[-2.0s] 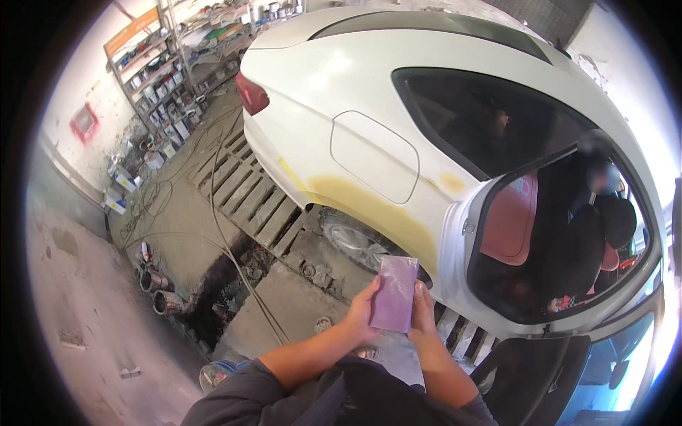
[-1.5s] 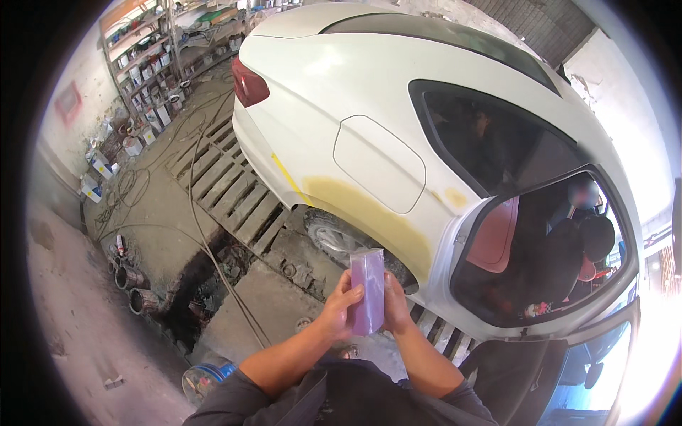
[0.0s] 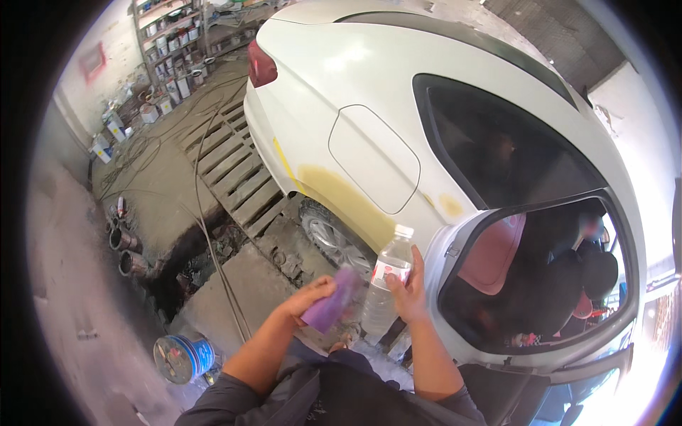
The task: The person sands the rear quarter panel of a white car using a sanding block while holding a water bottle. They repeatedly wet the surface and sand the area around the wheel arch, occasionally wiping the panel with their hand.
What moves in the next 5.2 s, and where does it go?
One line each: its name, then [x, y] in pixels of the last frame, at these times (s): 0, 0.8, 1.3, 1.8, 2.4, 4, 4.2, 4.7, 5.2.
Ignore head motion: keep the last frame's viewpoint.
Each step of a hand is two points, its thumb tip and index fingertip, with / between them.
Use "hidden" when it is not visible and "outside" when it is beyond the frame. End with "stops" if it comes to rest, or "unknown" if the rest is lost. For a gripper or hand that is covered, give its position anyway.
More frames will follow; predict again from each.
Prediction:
sanding block with purple sandpaper: [331, 299] [333, 277] [330, 261] [337, 252] [367, 243] [358, 234] [366, 243] [349, 227] [334, 218]
clear plastic water bottle: [388, 281] [385, 310] [382, 285] [418, 240] [451, 178] [463, 172] [467, 171] [463, 175] [457, 176]
left hand: [328, 282]/[342, 277] [317, 263]/[336, 259] [308, 248]/[332, 244] [322, 246]/[338, 240] [368, 238]/[352, 236] [370, 238]/[351, 231] [373, 241]/[355, 234] [360, 231]/[342, 225] [348, 223]/[332, 217]
right hand: [384, 278]/[411, 251] [386, 295]/[380, 272] [374, 299]/[383, 250] [404, 261]/[411, 207] [439, 200]/[459, 141] [457, 190]/[476, 135] [463, 188]/[480, 135] [458, 192]/[474, 136] [451, 195]/[470, 137]

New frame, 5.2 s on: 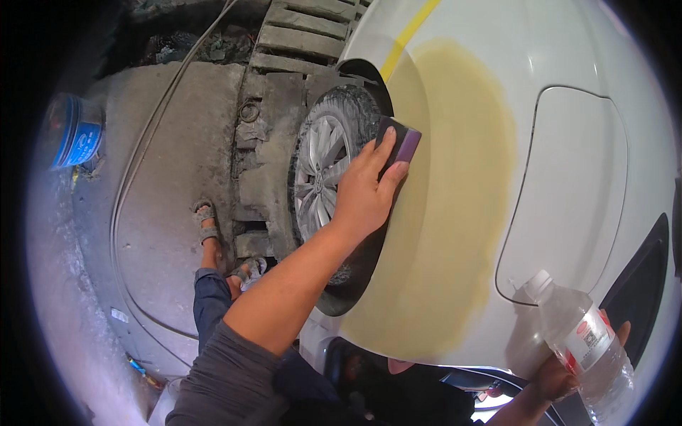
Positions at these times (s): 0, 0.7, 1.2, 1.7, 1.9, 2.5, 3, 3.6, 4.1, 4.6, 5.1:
sanding block with purple sandpaper: [392, 157] [398, 232] [395, 223] [395, 218] [394, 251] [384, 274] [385, 253] [405, 163] [405, 155] [411, 163] [406, 172]
left hand: [403, 188]/[390, 151] [404, 244]/[399, 201] [397, 247]/[397, 205] [395, 247]/[394, 208] [391, 273]/[395, 238] [391, 293]/[396, 259] [394, 270]/[398, 233] [408, 202]/[410, 159] [407, 195]/[407, 153] [411, 205]/[410, 163] [412, 205]/[410, 163]
right hand: [580, 375]/[622, 327] [585, 378]/[622, 329] [587, 380]/[625, 325] [587, 381]/[626, 323] [589, 380]/[626, 325] [598, 360]/[619, 323] [614, 328]/[600, 308] [611, 338]/[602, 315] [595, 352]/[611, 321] [588, 351]/[611, 321] [584, 350]/[614, 319]

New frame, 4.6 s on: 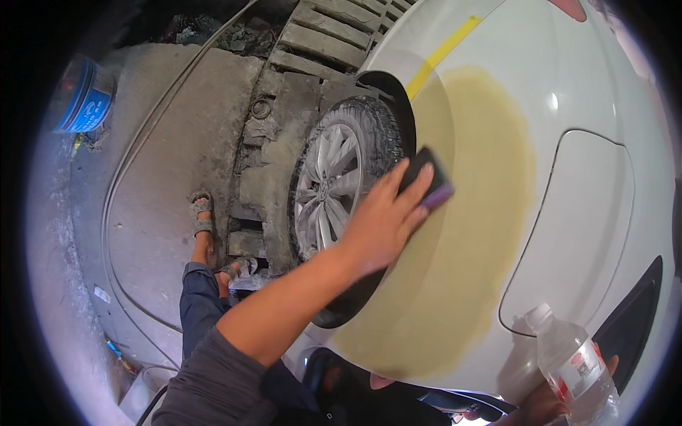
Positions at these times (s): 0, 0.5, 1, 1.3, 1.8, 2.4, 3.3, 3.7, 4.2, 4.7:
sanding block with purple sandpaper: [422, 185] [416, 194] [416, 217] [419, 186] [422, 165] [415, 221] [413, 231] [423, 207] [419, 226] [424, 193]
clear plastic water bottle: [576, 371] [577, 367] [578, 369] [586, 340] [603, 304] [600, 303] [598, 307] stops
left hand: [417, 227]/[421, 185] [417, 227]/[421, 185] [415, 245]/[420, 203] [419, 218]/[419, 173] [427, 200]/[424, 157] [420, 245]/[420, 203] [423, 245]/[423, 200] [430, 228]/[424, 182] [433, 241]/[420, 198] [439, 206]/[421, 167]
right hand: [574, 380]/[597, 353] [571, 379]/[600, 351] [579, 389]/[610, 348] [583, 377]/[625, 321] [603, 346]/[638, 290] [600, 349]/[640, 289] [599, 358]/[639, 289] [590, 355]/[641, 286] [590, 365]/[639, 285] [592, 360]/[640, 288]

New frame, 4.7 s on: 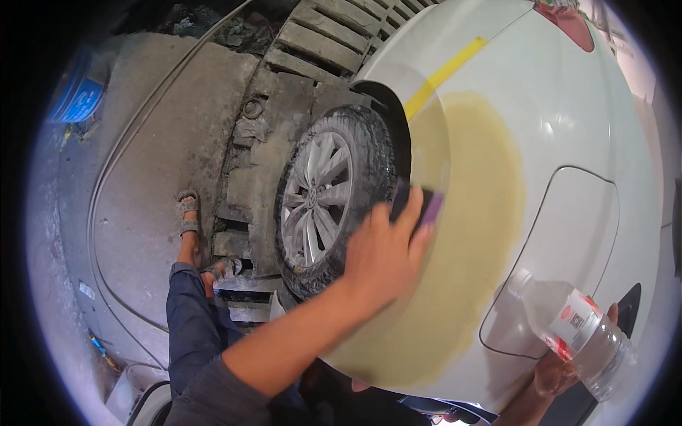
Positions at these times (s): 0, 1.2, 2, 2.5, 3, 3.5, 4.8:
sanding block with purple sandpaper: [413, 213] [415, 199] [409, 211] [412, 203] [406, 220] [400, 247] [389, 260]
left hand: [427, 227]/[412, 187] [427, 219]/[414, 177] [413, 244]/[416, 199] [408, 241]/[423, 200] [402, 258]/[418, 219] [392, 281]/[412, 248] [383, 288]/[399, 257]
right hand: [565, 378]/[617, 311] [564, 375]/[617, 308] [571, 372]/[615, 307] [568, 372]/[619, 307] [568, 377]/[619, 310] [573, 371]/[617, 308] [579, 373]/[617, 304]

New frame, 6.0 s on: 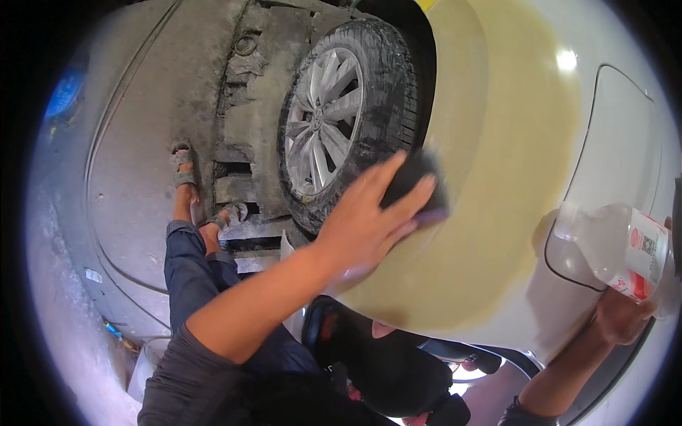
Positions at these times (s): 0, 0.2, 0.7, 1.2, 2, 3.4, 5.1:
sanding block with purple sandpaper: [413, 191] [367, 255] [365, 255] [370, 253] [372, 258] [392, 197] [376, 245]
clear plastic water bottle: [627, 250] [625, 247] [621, 247] [629, 225] [624, 229] [615, 246] [612, 255]
left hand: [402, 233]/[423, 193] [373, 280]/[383, 245] [376, 275]/[385, 239] [377, 275]/[388, 245] [380, 280]/[384, 243] [392, 235]/[396, 191] [367, 270]/[389, 253]
right hand: [657, 311]/[672, 232] [657, 312]/[671, 231] [653, 309]/[670, 232] [622, 230]/[648, 234] [661, 286]/[668, 214] [652, 302]/[663, 209] [647, 306]/[660, 211]

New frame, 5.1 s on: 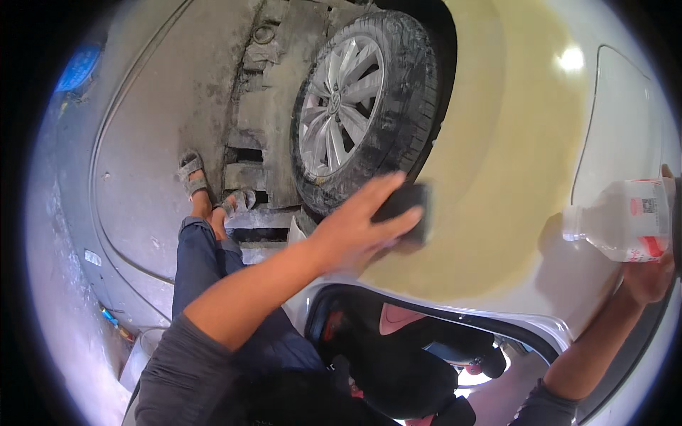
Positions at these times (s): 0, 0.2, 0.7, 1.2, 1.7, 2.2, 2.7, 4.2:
sanding block with purple sandpaper: [397, 214] [385, 220] [414, 168] [422, 164] [451, 68] [450, 42] [443, 29] [450, 54]
clear plastic water bottle: [629, 220] [631, 220] [630, 217] [633, 221] [648, 200] [657, 210] [652, 209] [658, 185]
left hand: [385, 244]/[412, 220] [388, 238]/[415, 212] [410, 214]/[419, 166] [419, 209]/[428, 162] [462, 97]/[455, 56] [462, 68]/[453, 31] [460, 54]/[443, 21] [455, 71]/[455, 34]
right hand: [668, 261]/[666, 177] [669, 263]/[670, 179] [669, 266]/[670, 177] [671, 267]/[671, 183] [664, 244]/[674, 184] unknown

